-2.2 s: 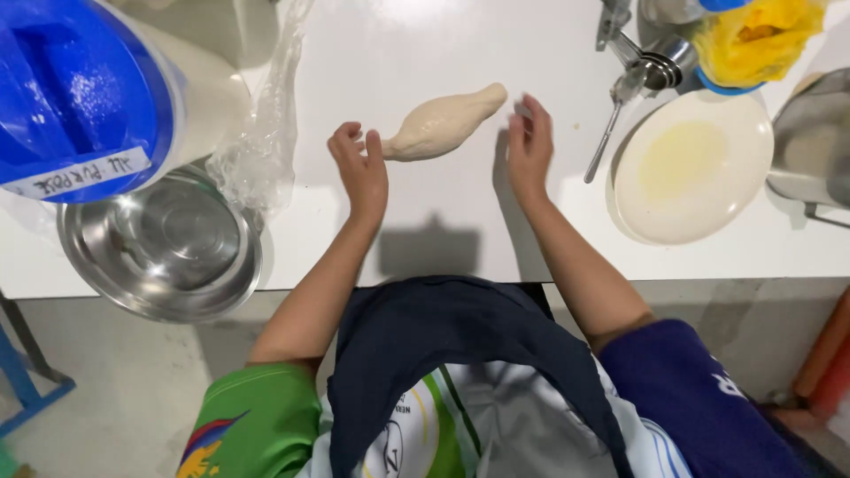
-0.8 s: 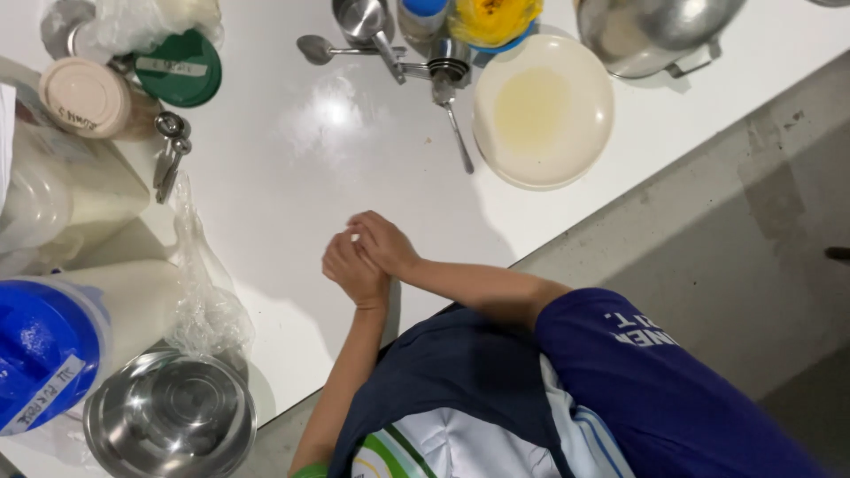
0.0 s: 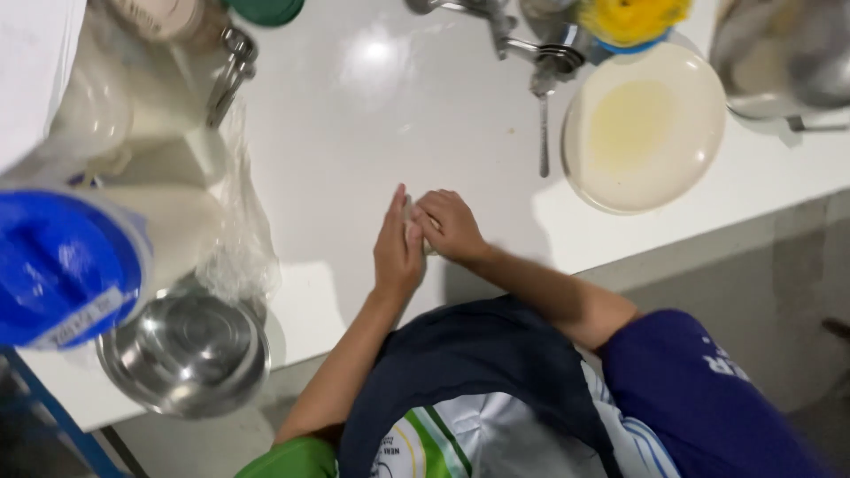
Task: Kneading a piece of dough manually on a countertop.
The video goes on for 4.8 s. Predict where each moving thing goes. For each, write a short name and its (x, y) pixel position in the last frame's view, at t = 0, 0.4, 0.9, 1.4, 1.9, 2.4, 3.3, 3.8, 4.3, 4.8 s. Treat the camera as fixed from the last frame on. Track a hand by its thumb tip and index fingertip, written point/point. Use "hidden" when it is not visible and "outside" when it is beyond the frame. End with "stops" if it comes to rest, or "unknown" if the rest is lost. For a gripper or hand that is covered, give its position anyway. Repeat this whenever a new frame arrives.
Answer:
piece of pale dough: (420, 228) (376, 218) (390, 216) (366, 214) (349, 173) (367, 172) hidden hidden (441, 216) (435, 207)
stainless steel mixing bowl: (183, 345) (183, 345) (183, 345) (183, 345) (149, 382) (229, 328) (316, 106) (286, 95) (237, 176) (224, 457)
left hand: (413, 212)/(396, 186) (371, 173)/(353, 149) (331, 134)/(331, 112) (261, 322)/(235, 317) (205, 421)/(197, 419) outside (290, 196)/(292, 193) (237, 172)/(249, 149) (105, 225)/(117, 187) outside
right hand: (409, 216)/(407, 213) (370, 168)/(377, 166) (373, 190)/(371, 174) (378, 218)/(370, 187) (393, 225)/(370, 197) (454, 195)/(442, 190) (437, 165)/(431, 155) (349, 163)/(353, 146) (458, 277)/(439, 251) (420, 247)/(417, 197)

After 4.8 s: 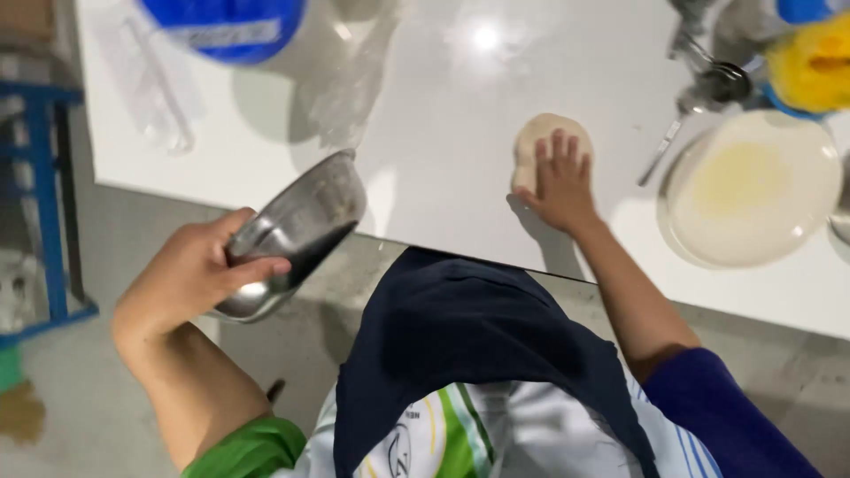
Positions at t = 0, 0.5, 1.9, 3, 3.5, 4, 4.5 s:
piece of pale dough: (550, 153) (547, 152) (523, 182) (503, 154) (516, 95) (517, 115) (542, 56)
stainless steel mixing bowl: (290, 236) (217, 139) (231, 142) stops
left hand: (279, 265)/(270, 240) (273, 190)/(255, 184) (528, 158)/(527, 149) (514, 81)/(509, 91) (516, 30)/(510, 55) (523, 88)/(515, 83) (531, 19)/(512, 8)
right hand: (516, 181)/(540, 135) (512, 187)/(531, 150) (752, 199)/(715, 230) (518, 83)/(517, 94) (559, 39)/(548, 66) (518, 101)/(527, 83) unknown

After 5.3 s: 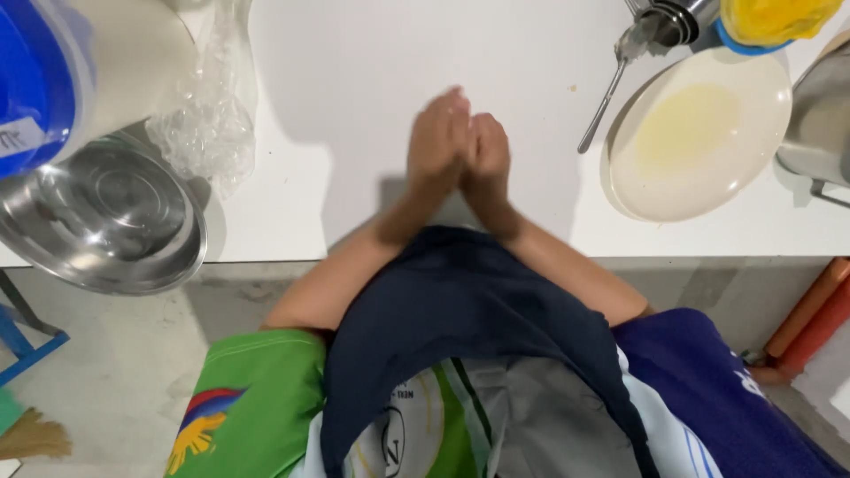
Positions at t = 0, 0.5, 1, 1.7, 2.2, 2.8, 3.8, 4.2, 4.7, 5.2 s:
piece of pale dough: (453, 57) (449, 76) (456, 112) (452, 81) (450, 60) (436, 118) (440, 34) (432, 114) (435, 94) (439, 74)
left hand: (455, 114)/(449, 97) outside (441, 89)/(421, 82) (441, 143)/(437, 127) outside (416, 45)/(426, 50) outside (407, 86)/(398, 78) (430, 116)/(426, 88) outside
right hand: (467, 120)/(457, 139) (456, 2)/outside (504, 67)/(511, 35) (447, 141)/(449, 126) outside (468, 100)/(451, 91) outside (454, 78)/(457, 39) (439, 117)/(442, 114) outside

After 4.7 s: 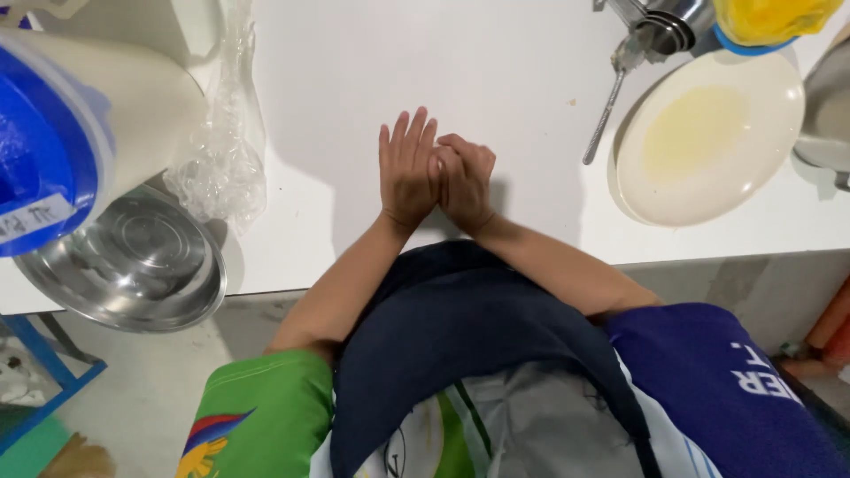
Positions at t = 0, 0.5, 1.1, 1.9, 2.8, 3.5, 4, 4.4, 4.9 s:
piece of pale dough: (437, 114) (439, 94) (420, 162) (422, 101) (427, 188) (446, 205) (377, 186) (326, 189) (367, 176)
left hand: (432, 138)/(427, 112) (414, 8)/outside (382, 84)/(411, 97) (400, 23)/outside (417, 245)/(421, 223) (431, 175)/(430, 175) (374, 171)/(358, 154) (308, 168)/(297, 155) (372, 154)/(352, 144)
right hand: (441, 140)/(444, 137) outside (443, 160)/(430, 153) unknown

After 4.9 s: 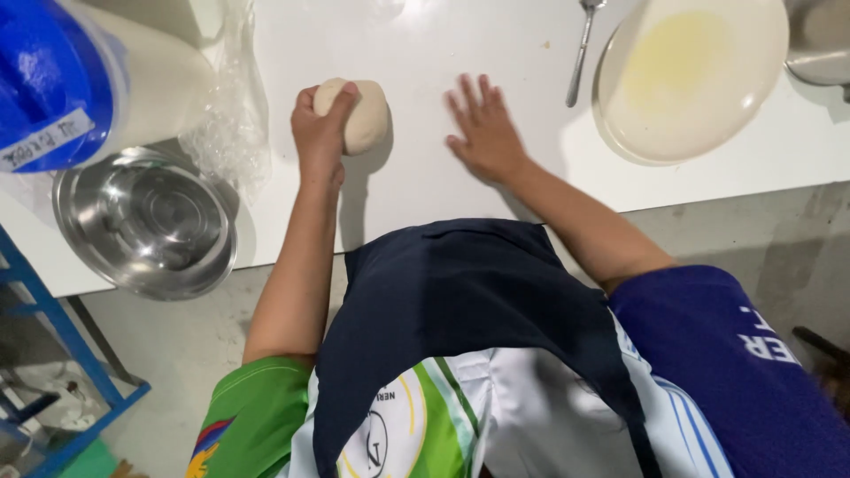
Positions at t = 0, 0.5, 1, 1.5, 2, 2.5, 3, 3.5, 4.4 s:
piece of pale dough: (353, 116) (448, 126) (428, 137) (443, 69) (453, 132) (449, 101) (444, 68) (440, 60) (432, 45)
left hand: (353, 86)/(338, 88) (456, 178)/(450, 152) (422, 112)/(420, 106) (415, 1)/outside (443, 120)/(429, 99) (425, 103)/(422, 90) outside (418, 80)/(418, 81) (436, 66)/(399, 21)
right hand: (447, 154)/(443, 112) (487, 98)/(480, 90) (435, 113)/(430, 104) outside (465, 50)/(471, 75) (431, 107)/(430, 93) outside (422, 79)/(426, 79) (435, 23)/outside

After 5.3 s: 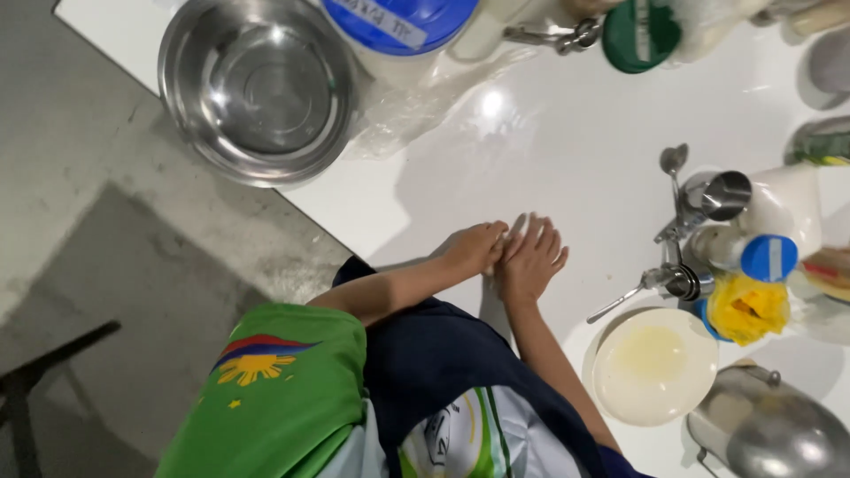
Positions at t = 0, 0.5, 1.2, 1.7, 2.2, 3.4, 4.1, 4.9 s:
piece of pale dough: (505, 252) (546, 225) (524, 249) (581, 186) (558, 198) (556, 176) (526, 214) (544, 243)
left hand: (498, 249)/(503, 236) (436, 205)/(443, 195) (413, 214)/(413, 207) (416, 217)/(418, 210) (412, 211)/(414, 205) (408, 210)/(411, 202) (512, 180)/(510, 177) (539, 182)/(540, 189)
right hand: (518, 230)/(530, 214) (585, 155)/(613, 142) (511, 223)/(525, 206) (621, 142)/(624, 130) (593, 176)/(584, 183) (560, 194)/(581, 186) (574, 221)/(562, 211) (597, 227)/(569, 229)

